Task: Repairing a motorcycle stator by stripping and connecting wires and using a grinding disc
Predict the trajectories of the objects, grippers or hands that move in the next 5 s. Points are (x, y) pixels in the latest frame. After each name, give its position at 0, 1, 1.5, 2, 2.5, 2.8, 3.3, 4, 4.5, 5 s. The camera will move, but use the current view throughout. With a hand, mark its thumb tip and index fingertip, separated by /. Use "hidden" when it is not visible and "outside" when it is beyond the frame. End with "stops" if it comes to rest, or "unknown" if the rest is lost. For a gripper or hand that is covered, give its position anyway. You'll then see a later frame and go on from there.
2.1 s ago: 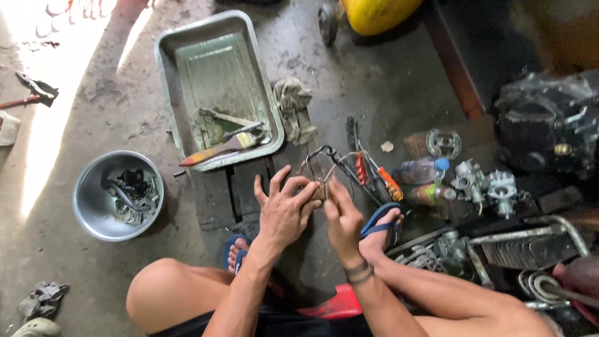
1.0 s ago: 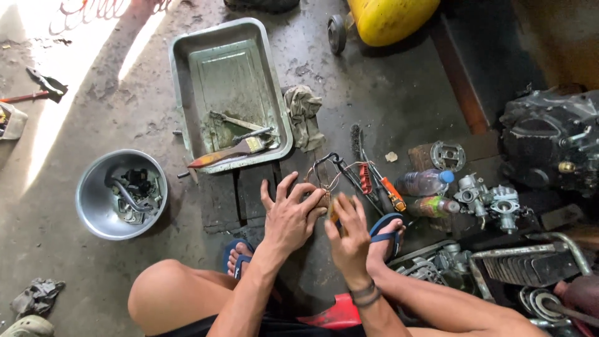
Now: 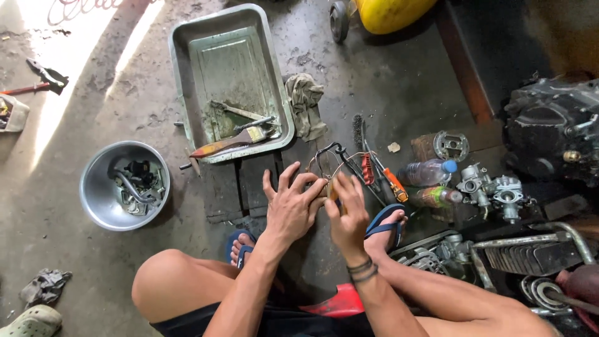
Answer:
copper stator coil with wires: (324, 190) (326, 188) (327, 187) (323, 216) outside (239, 312) (188, 332) (211, 284) (223, 292) (230, 280)
green and orange grinding disc: (332, 194) (338, 198) (340, 195) (459, 246) outside (328, 293) (248, 317) (279, 250) (267, 294) (269, 260)
left hand: (325, 199)/(324, 183) (327, 198)/(325, 181) (327, 198)/(325, 181) (327, 228)/(328, 206) outside/(289, 295) outside/(241, 283) (176, 321)/(184, 308) (222, 284)/(210, 274) (230, 280)/(219, 281) (222, 269)/(224, 271)
right hand: (327, 199)/(334, 181) (336, 205)/(339, 188) (345, 188)/(342, 176) (515, 261)/(455, 214) outside (387, 300)/(309, 256) (298, 303)/(217, 277) (300, 257)/(270, 218) outside/(265, 300) (274, 302)/(265, 257)

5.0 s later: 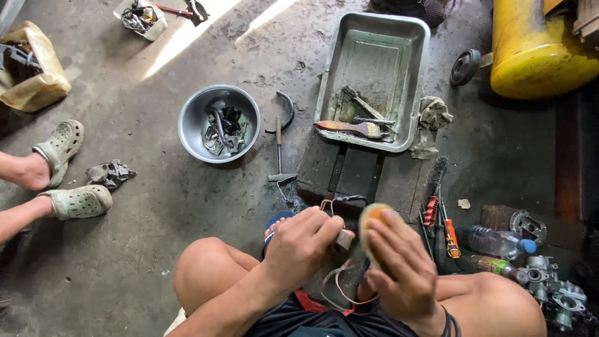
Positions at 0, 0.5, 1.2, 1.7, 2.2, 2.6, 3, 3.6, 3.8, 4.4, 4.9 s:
copper stator coil with wires: (341, 238) (335, 220) (344, 251) (351, 246) (350, 252) (353, 258) (364, 254) (361, 256) (363, 251) (355, 238) (357, 234)
green and orange grinding disc: (377, 239) (363, 233) (402, 244) (397, 223) (383, 248) (421, 235) (412, 288) (400, 284) (416, 273) (397, 264) (417, 243)
left hand: (339, 225)/(337, 228) (340, 210)/(341, 207) (347, 242)/(344, 237) (353, 239)/(352, 234) (350, 243)/(354, 237) (351, 251)/(362, 240) (376, 251)/(367, 243) (366, 245)/(365, 242) (366, 243)/(362, 238) (351, 229)/(355, 224) (351, 229)/(355, 225)
right hand: (369, 275)/(372, 234) (353, 276)/(348, 235) (400, 280)/(393, 242) (382, 251)/(387, 225) (373, 274)/(375, 260) (409, 281)/(403, 236) outside/(391, 296) (383, 312)/(379, 293) (418, 314)/(408, 276) (391, 300)/(382, 273) (415, 259)/(414, 247)

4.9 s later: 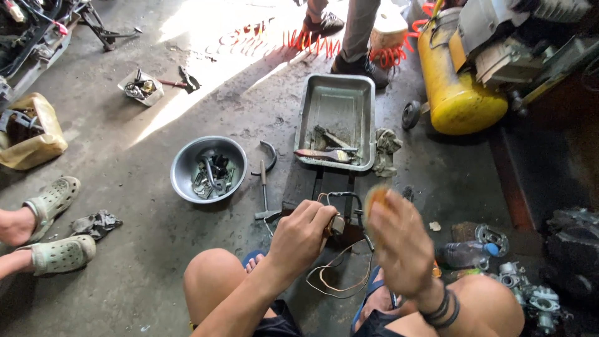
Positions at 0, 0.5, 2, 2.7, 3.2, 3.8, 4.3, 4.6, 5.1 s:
green and orange grinding disc: (379, 215) (369, 210) (367, 225) (366, 210) (363, 218) (372, 204) (362, 210) (372, 204) (361, 212)
left hand: (329, 221)/(332, 215) (329, 223)/(333, 216) (323, 228)/(333, 217) (341, 227)/(338, 218) (330, 231)/(337, 224) (348, 230)/(341, 221) (326, 230)/(339, 219) (342, 227)/(346, 224) (335, 221)/(337, 221)
right hand: (381, 232)/(376, 216) (371, 233)/(364, 208) (370, 261)/(362, 235) (364, 236)/(356, 214) (357, 246)/(356, 226) (366, 234)/(363, 212) (360, 240)/(355, 219) (371, 232)/(361, 214) (361, 250)/(347, 227)

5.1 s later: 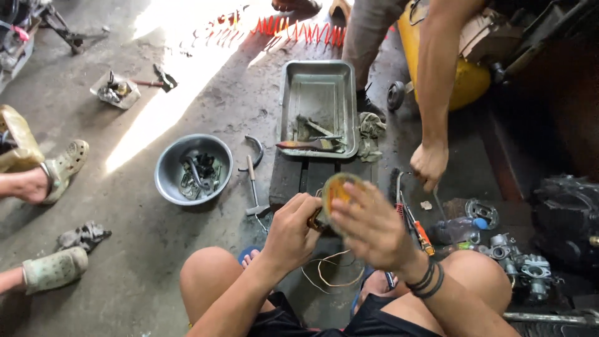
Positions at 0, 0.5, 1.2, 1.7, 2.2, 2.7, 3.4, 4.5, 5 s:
green and orange grinding disc: (344, 202) (344, 210) (355, 188) (350, 200) (345, 221) (351, 224) (361, 197) (360, 200) (341, 212)
left hand: (321, 213)/(322, 213) (316, 217)/(318, 218) (330, 212)/(323, 207) (312, 220)/(322, 207) (311, 217)/(321, 208) (307, 219)/(322, 204) (310, 215)/(319, 205) (314, 217)/(322, 207) (306, 219)/(318, 204)
right hand: (347, 240)/(331, 218) (346, 247)/(331, 224) (355, 217)/(346, 197) (356, 227)/(343, 209) (346, 258)/(331, 239) (358, 263)/(339, 241) (362, 226)/(349, 207) (359, 225)/(349, 211) (346, 241)/(335, 221)

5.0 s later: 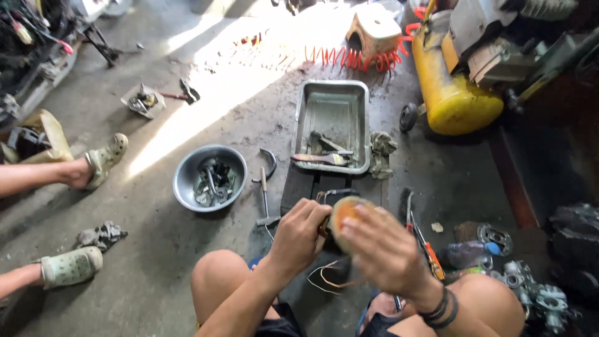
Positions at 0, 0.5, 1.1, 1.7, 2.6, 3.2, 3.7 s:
copper stator coil with wires: (325, 227) (320, 224) (335, 237) (344, 253) (339, 242) (332, 235) (333, 241)
green and orange grinding disc: (352, 224) (349, 234) (448, 184) (451, 187) (407, 208) (362, 248) (357, 257)
left hand: (317, 229)/(330, 215) (313, 224)/(327, 213) (337, 231)/(334, 224) (351, 242)/(353, 238) (345, 233)/(334, 233) (334, 227)/(330, 226) (336, 232)/(331, 232)
right hand: (355, 252)/(345, 232) (353, 275)/(339, 250) (490, 190)/(458, 170) (514, 199)/(447, 166) (459, 203)/(431, 188) (366, 281)/(347, 252) (345, 289)/(343, 260)

